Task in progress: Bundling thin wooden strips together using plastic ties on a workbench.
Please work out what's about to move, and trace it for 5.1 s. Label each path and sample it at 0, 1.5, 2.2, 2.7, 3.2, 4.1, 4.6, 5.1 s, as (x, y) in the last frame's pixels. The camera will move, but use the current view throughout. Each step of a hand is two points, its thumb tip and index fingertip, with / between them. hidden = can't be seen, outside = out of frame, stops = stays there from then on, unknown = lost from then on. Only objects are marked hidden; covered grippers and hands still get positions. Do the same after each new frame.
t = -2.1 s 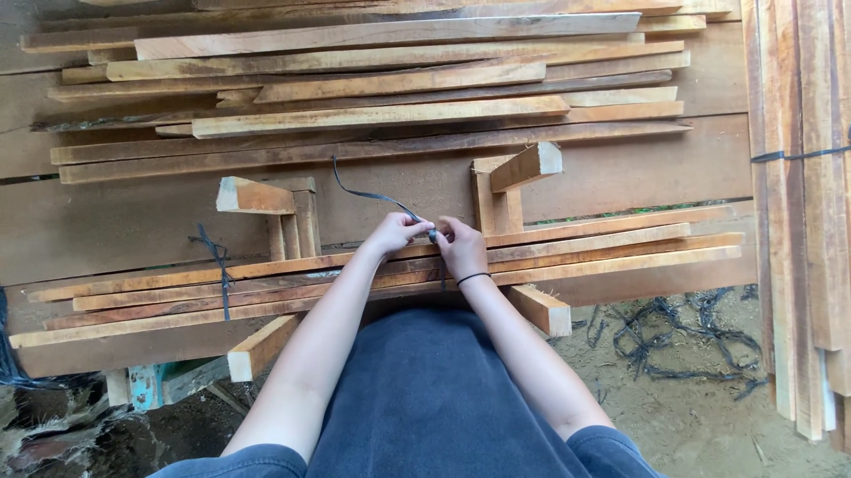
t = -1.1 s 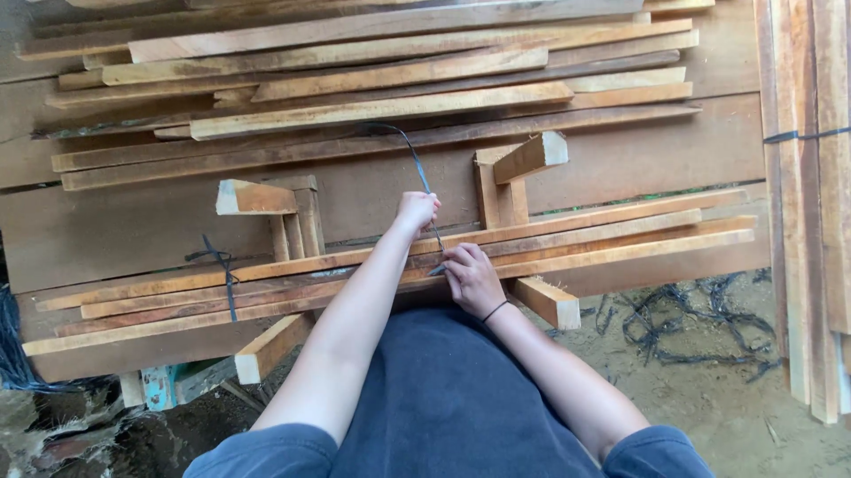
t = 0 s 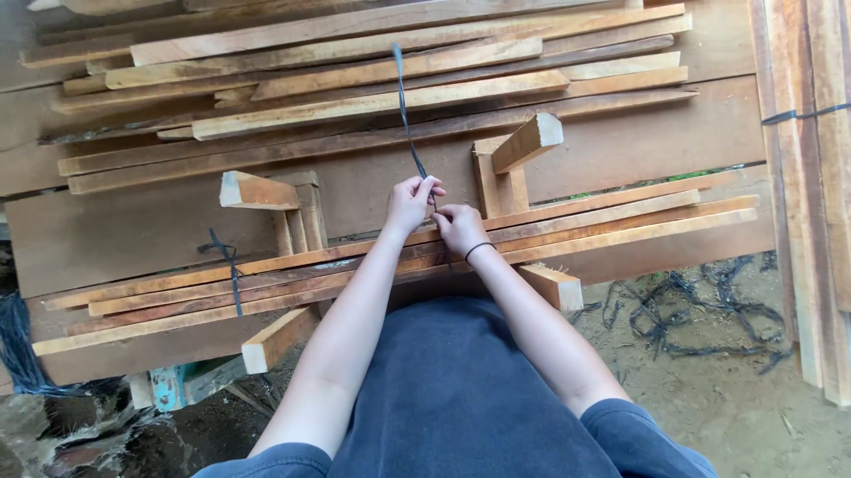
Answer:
black plastic tie: (433, 207) (446, 213) (444, 220) (443, 216) (444, 221) (444, 230) (447, 232) (442, 241)
left hand: (426, 177)/(435, 181) (438, 215)/(438, 212) (436, 214)/(438, 212) (436, 215)/(437, 213) (432, 217)/(437, 214) (435, 209)/(436, 211) stops
right hand: (433, 217)/(432, 215) (440, 219)/(446, 208) (444, 221)/(442, 223) (443, 227)/(441, 222) (443, 221)/(435, 215) (442, 257)/(451, 250) (437, 264)/(446, 249) (439, 268)/(447, 252)

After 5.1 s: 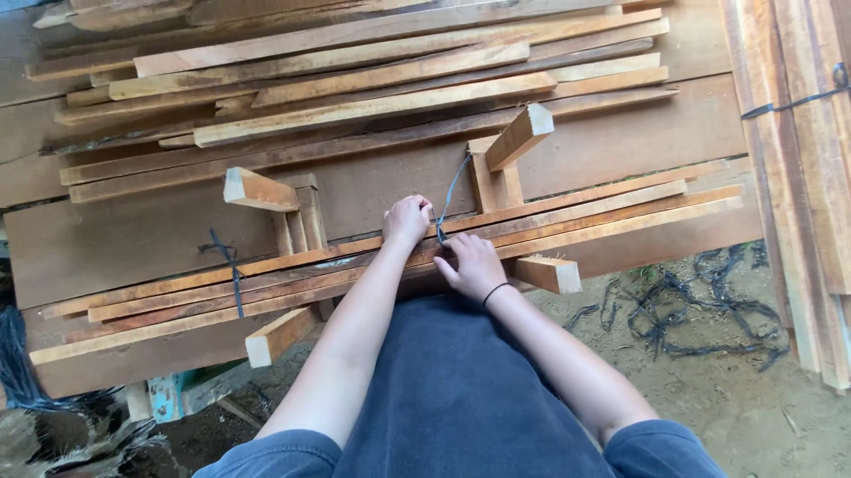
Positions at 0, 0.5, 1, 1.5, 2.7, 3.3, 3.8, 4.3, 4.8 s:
bundle of wooden strips: (402, 262) (402, 262) (407, 262) (413, 252) (409, 264) (412, 265) (413, 264) (412, 254) (379, 216)
black plastic tie: (440, 234) (444, 239) (444, 239) (451, 243) (437, 241) (432, 243) (452, 274) (464, 265) hidden
left hand: (428, 209)/(428, 210) (373, 210)/(369, 226) (377, 229)/(364, 241) (364, 235)/(364, 240) (389, 285)/(378, 246) (399, 290)/(382, 252) (366, 286)/(368, 307) (348, 248)/(372, 265) (346, 216)/(366, 224)
right hand: (438, 263)/(445, 247) (439, 190)/(455, 202) (419, 216)/(458, 226) (437, 221)/(457, 219) (447, 278)/(442, 233) (435, 281)/(433, 234) (386, 213)/(402, 193) (383, 252)/(418, 233) (401, 243)/(408, 182)

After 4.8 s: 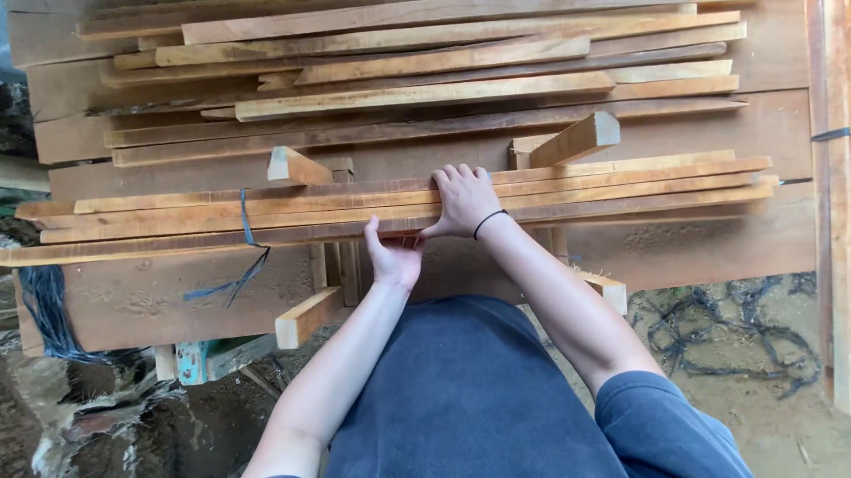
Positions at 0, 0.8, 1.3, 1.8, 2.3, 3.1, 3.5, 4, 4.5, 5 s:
bundle of wooden strips: (406, 210) (443, 214) (437, 211) (436, 220) (435, 218) (438, 229) (442, 244) (436, 257) (429, 259) (443, 209)
black plastic tie: hidden hidden hidden hidden hidden (485, 210) (488, 232) (491, 260) (491, 263) (489, 243)
left hand: (373, 208)/(391, 217) (441, 247)/(427, 227) (420, 238)/(409, 184) (416, 243)/(417, 186) (415, 245)/(418, 192) (423, 248)/(412, 197) (421, 270)/(418, 221) (427, 270)/(417, 272) (397, 241)/(415, 265) (396, 207)/(413, 220)
right hand: (425, 239)/(438, 176) (446, 236)/(442, 182) (442, 236)/(441, 181) (449, 242)/(437, 184) (451, 243)/(439, 190) (448, 239)/(436, 211) (463, 267)/(462, 214) (433, 235)/(458, 232) (423, 253)/(459, 235) (451, 247)/(457, 178)

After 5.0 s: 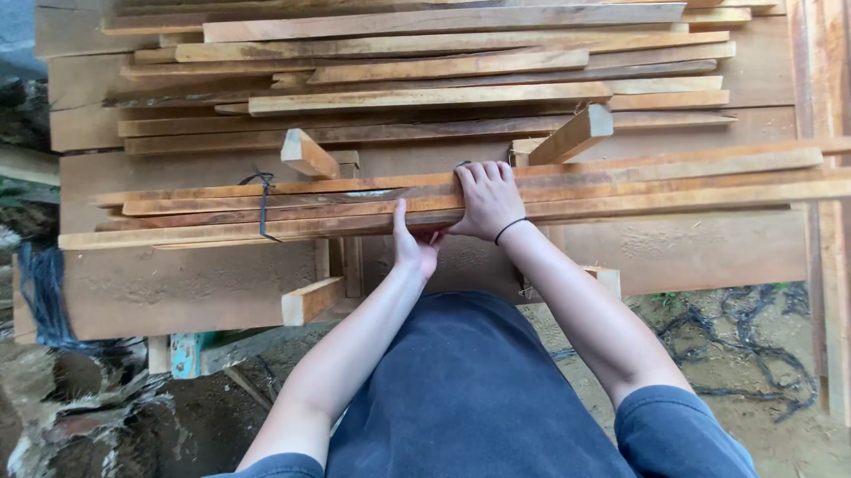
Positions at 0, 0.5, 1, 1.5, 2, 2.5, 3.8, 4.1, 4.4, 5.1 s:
bundle of wooden strips: (445, 199) (439, 199) (440, 198) (443, 201) (437, 208) (441, 222) (430, 246) (437, 208) (441, 201) (421, 205)
black plastic tie: (489, 234) (487, 216) (486, 198) (486, 198) (487, 208) (521, 193) (485, 252) (484, 246) (483, 241) (480, 228)
left hand: (401, 195)/(416, 212) (410, 198)/(415, 222) (412, 199)/(414, 228) (411, 202)/(418, 228) (412, 208)/(422, 232) (417, 239)/(407, 254) (390, 228)/(407, 253) (397, 203)/(405, 220) (400, 184)/(399, 207) (340, 209)/(374, 228)
right hand: (453, 236)/(460, 169) (455, 231)/(458, 168) (474, 147)/(482, 156) (462, 152)/(475, 162) (432, 172)/(467, 186) (443, 202)/(464, 195) (426, 243)/(454, 231) (439, 241)/(456, 180) (438, 226)/(451, 164) (435, 200)/(449, 176)

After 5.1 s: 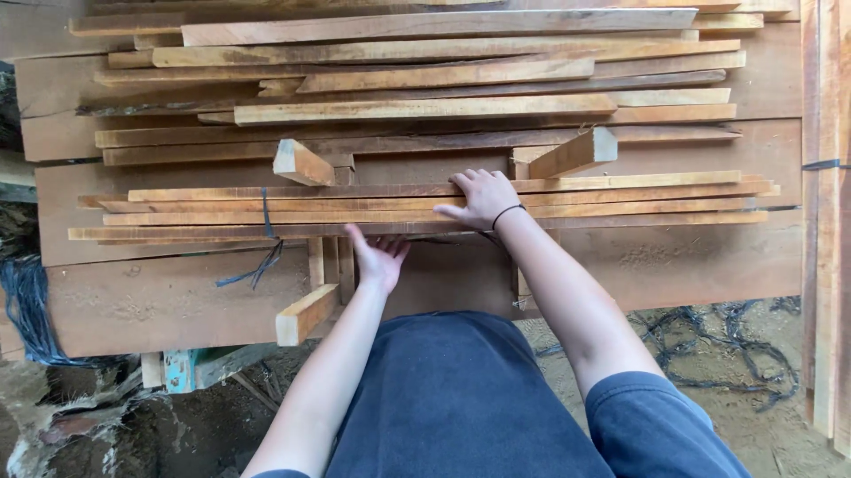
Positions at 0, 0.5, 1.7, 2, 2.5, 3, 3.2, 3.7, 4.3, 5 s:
bundle of wooden strips: (425, 210) (423, 207) (431, 216) (425, 237) (417, 253) (394, 209) (421, 219) (412, 213) (413, 212) (459, 205)
black plastic tie: (487, 235) (485, 209) (490, 227) (483, 247) (487, 254) (480, 234) (478, 226) (470, 206) (470, 206) (592, 208)
left hand: (341, 216)/(376, 231) (317, 224)/(358, 214) (342, 244)/(377, 244) (350, 265)/(374, 253) (335, 270)/(373, 261) (328, 234)/(365, 226) (329, 237)/(365, 227) (323, 247)/(357, 231) (308, 227)/(347, 213) (308, 241)/(347, 225)
right hand: (440, 206)/(455, 180) (446, 160)/(475, 181) (443, 188)/(479, 205) (441, 219)/(475, 225) (421, 242)/(444, 237) (439, 249)/(440, 187) (441, 245)/(432, 184) (445, 168)/(465, 181) (443, 178)/(472, 189) (582, 189)/(592, 182)

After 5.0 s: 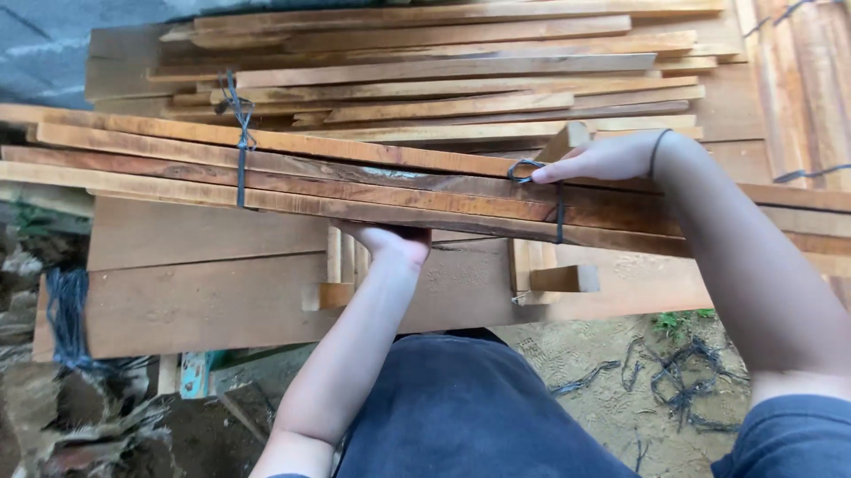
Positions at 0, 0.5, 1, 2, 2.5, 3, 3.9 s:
bundle of wooden strips: (439, 197) (668, 234) outside outside outside outside outside
black plastic tie: (558, 202) (800, 311) outside outside outside outside outside
left hand: (313, 247)/(350, 236) (471, 251)/(494, 246) (718, 199)/(704, 210) outside outside/(803, 103) (790, 130)/(752, 113) (476, 148)/(449, 134)
right hand: (538, 174)/(555, 178) (822, 287)/(790, 290) outside outside outside outside (659, 209)/(687, 163)

